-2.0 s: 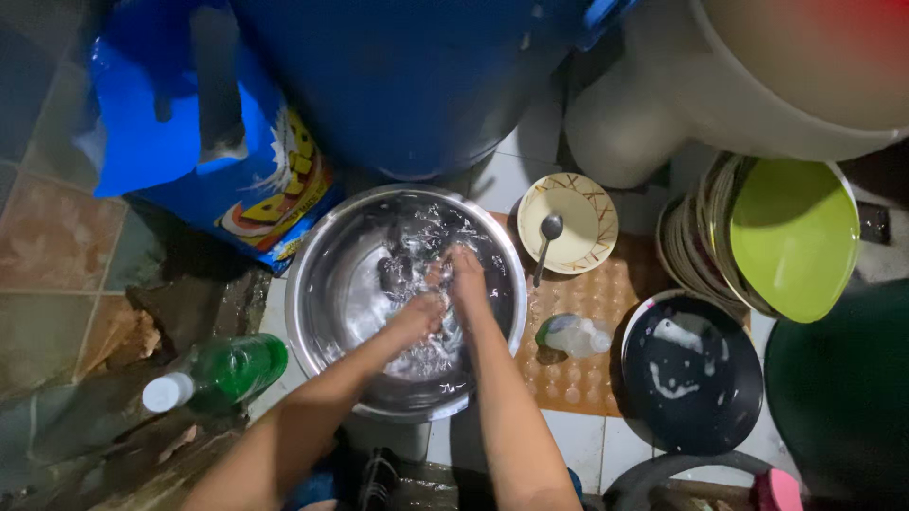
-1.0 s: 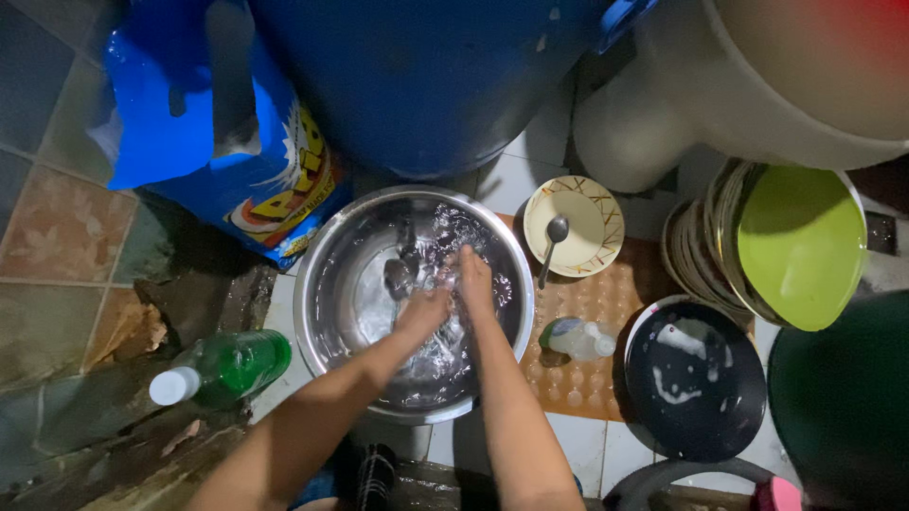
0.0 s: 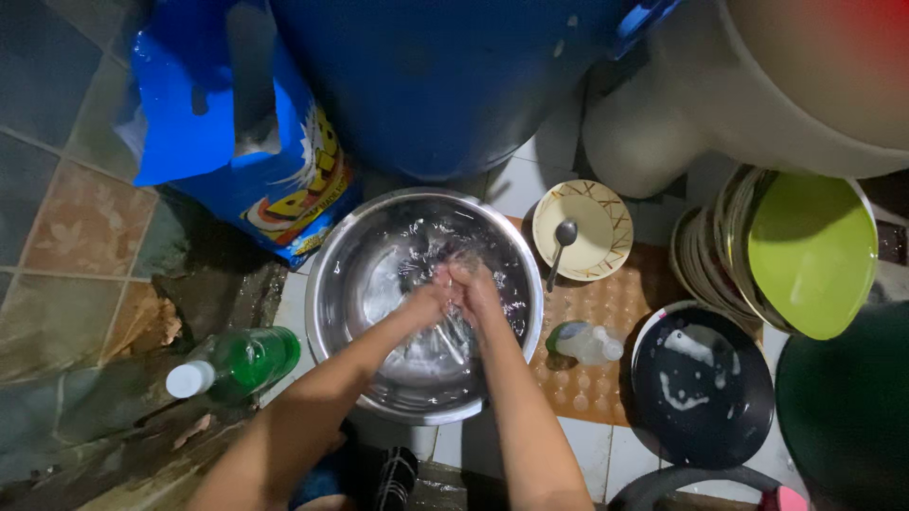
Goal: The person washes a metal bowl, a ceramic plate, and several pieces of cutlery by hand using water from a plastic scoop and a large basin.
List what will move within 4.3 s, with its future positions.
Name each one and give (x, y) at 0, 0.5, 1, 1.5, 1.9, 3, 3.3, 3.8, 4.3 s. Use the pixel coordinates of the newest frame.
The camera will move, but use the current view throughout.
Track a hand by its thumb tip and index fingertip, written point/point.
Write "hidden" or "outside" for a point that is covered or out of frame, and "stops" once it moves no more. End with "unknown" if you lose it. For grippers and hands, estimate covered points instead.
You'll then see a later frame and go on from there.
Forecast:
metal spoon: (452, 295) (449, 298) (445, 300) (618, 272) (583, 259) (573, 257) stops
metal spoon: hidden hidden hidden hidden (399, 282) (447, 295) (458, 285) stops
left hand: (452, 300)/(454, 298) (452, 328)/(456, 328) (422, 314)/(417, 308) (422, 269)/(426, 251) (398, 283)/(395, 273) (447, 263)/(448, 275) (458, 275)/(456, 276) (462, 280)/(463, 267) (462, 266)/(464, 266)
right hand: (451, 265)/(452, 255) (457, 261)/(464, 243) (481, 262)/(469, 247) (606, 276)/(617, 269) (574, 268)/(567, 251) (460, 305)/(456, 317) (470, 292)/(468, 296) (470, 301)/(467, 304) (472, 297)/(469, 304)

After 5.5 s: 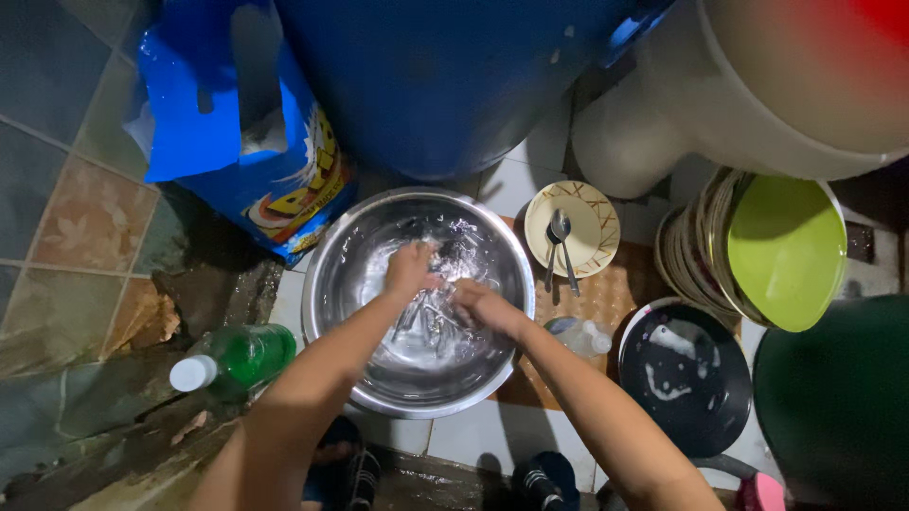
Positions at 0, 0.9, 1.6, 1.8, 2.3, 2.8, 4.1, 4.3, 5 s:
metal spoon: (445, 284) (450, 282) (449, 280) (444, 288) (511, 237) (574, 243) (568, 248) stops
metal spoon: hidden hidden hidden hidden hidden (424, 251) (439, 279) (441, 269) (448, 273)
left hand: (427, 247)/(432, 253) (452, 254)/(451, 249) (443, 250)/(443, 256) (444, 253)/(439, 264) (434, 272)/(439, 249) (424, 282)/(422, 256) (426, 237)/(423, 252) (436, 243)/(439, 245) (450, 259)/(449, 260)
right hand: (457, 292)/(460, 306) (458, 296)/(449, 300) (451, 295)/(448, 294) (450, 293)/(453, 305) (526, 257)/(527, 245) (572, 261)/(582, 250) (452, 290)/(448, 294) (449, 283)/(454, 298) (457, 276)/(457, 291)

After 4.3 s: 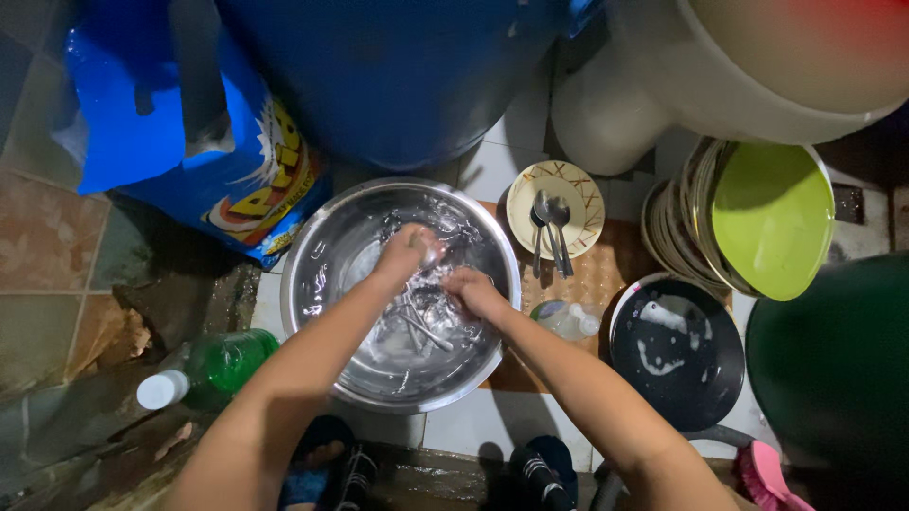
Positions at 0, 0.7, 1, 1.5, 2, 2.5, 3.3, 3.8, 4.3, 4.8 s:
metal spoon: (433, 261) (440, 265) (443, 259) (454, 278) (458, 251) (564, 215) (556, 225) stops
metal spoon: hidden hidden hidden hidden hidden (425, 260) (430, 256) (434, 279) (443, 287) (444, 270)
left hand: (427, 234)/(431, 235) (442, 249)/(443, 251) (429, 227)/(430, 257) (428, 292)/(436, 286) (435, 248)/(434, 250) (429, 258)/(430, 238) (422, 247)/(424, 243) (432, 258)/(428, 255) (433, 264)/(430, 267) (436, 256)/(437, 261)
right hand: (442, 274)/(449, 289) (450, 267)/(451, 282) (452, 266)/(455, 287) (457, 256)/(457, 261) (461, 216)/(460, 216) (569, 222)/(575, 206) (447, 274)/(449, 287) (447, 290)/(437, 287) (446, 287)/(437, 286) (445, 280)/(440, 287)

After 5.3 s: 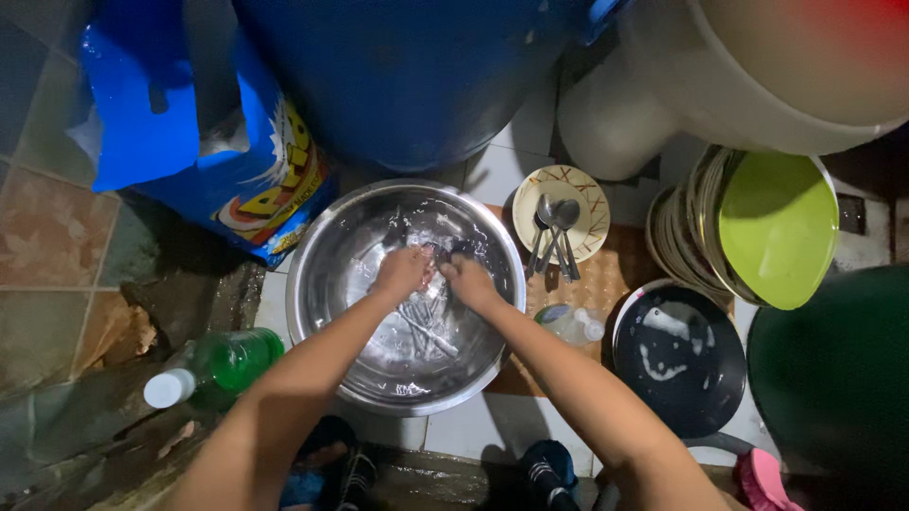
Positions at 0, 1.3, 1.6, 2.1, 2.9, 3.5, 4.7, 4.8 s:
metal spoon: (439, 261) (515, 216) (570, 228) stops
metal spoon: hidden (428, 239) (427, 244) (439, 257) (432, 281) (446, 268) (442, 258) (439, 259)
left hand: (427, 248)/(429, 264) (430, 235)/(427, 221) (430, 236)/(430, 230) (444, 254)/(438, 243) (428, 242)/(420, 244) (443, 251)/(443, 247) (436, 234)/(433, 250) (432, 237)/(429, 245)
right hand: (445, 268)/(451, 273) (510, 233)/(509, 217) (450, 260)/(452, 259) (452, 271)/(447, 278) (433, 282)/(429, 277) (447, 275)/(447, 291) (444, 256)/(449, 281) (447, 266)/(441, 274)

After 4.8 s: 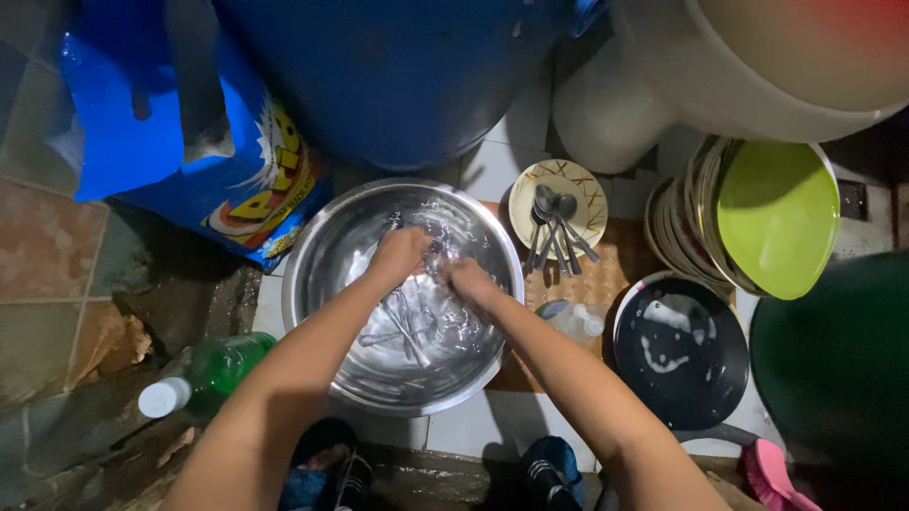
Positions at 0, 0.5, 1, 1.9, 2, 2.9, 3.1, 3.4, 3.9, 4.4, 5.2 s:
metal spoon: (436, 261) (430, 257) (441, 266) (573, 214) (576, 221) (573, 222) hidden hidden hidden hidden hidden
metal spoon: hidden hidden hidden (381, 214) (388, 213) (432, 254) (441, 258) (447, 247) (431, 247) (436, 250) (427, 235)
left hand: (428, 240)/(426, 248) (426, 230)/(421, 244) (395, 246)/(379, 223) (385, 216)/(383, 206) (388, 212)/(385, 198) (419, 226)/(424, 241) (432, 245)/(430, 234) (446, 245)/(440, 249) (435, 243)/(434, 239) (426, 233)/(426, 232) (432, 229)/(432, 234)
right hand: (444, 268)/(438, 277) (433, 258)/(438, 283) (441, 271)/(439, 267) (578, 229)/(578, 215) (571, 233)/(573, 216) (443, 266)/(448, 283) (447, 267)/(445, 271) (453, 251)/(454, 270) (447, 269)/(449, 284) (449, 263)/(448, 272) (439, 245)/(444, 258)

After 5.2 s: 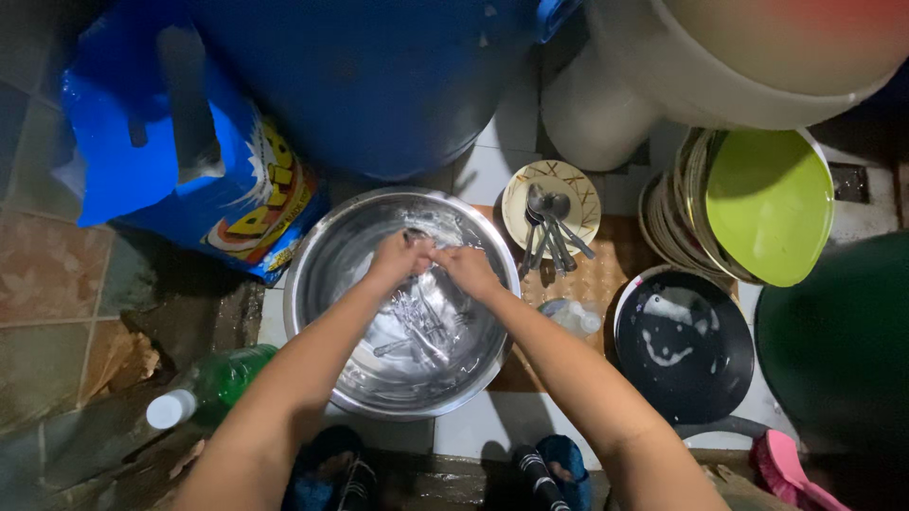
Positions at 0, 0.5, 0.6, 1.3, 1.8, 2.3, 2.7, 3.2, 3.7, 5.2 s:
metal spoon: (420, 244) (433, 263) (433, 261) (450, 259) (539, 192) (547, 209) (547, 209) hidden hidden hidden
metal fork: hidden hidden hidden (407, 259) (415, 261) (436, 267) (426, 260) (436, 292) (430, 277) (424, 260)
left hand: (426, 238)/(427, 243) (401, 227)/(405, 246) (402, 236)/(404, 245) (401, 265)/(402, 240) (388, 226)/(384, 224) (407, 233)/(399, 222) (423, 245)/(420, 252) (411, 242)/(410, 239) (412, 249)/(413, 238) (421, 249)/(417, 243)
right hand: (434, 253)/(440, 266) (447, 273)/(449, 276) (449, 271)/(453, 274) (448, 269)/(447, 263) (551, 224)/(555, 213) (481, 242)/(478, 225) (430, 256)/(437, 277) (422, 272)/(421, 273) (426, 277)/(421, 278) (429, 262)/(434, 280)

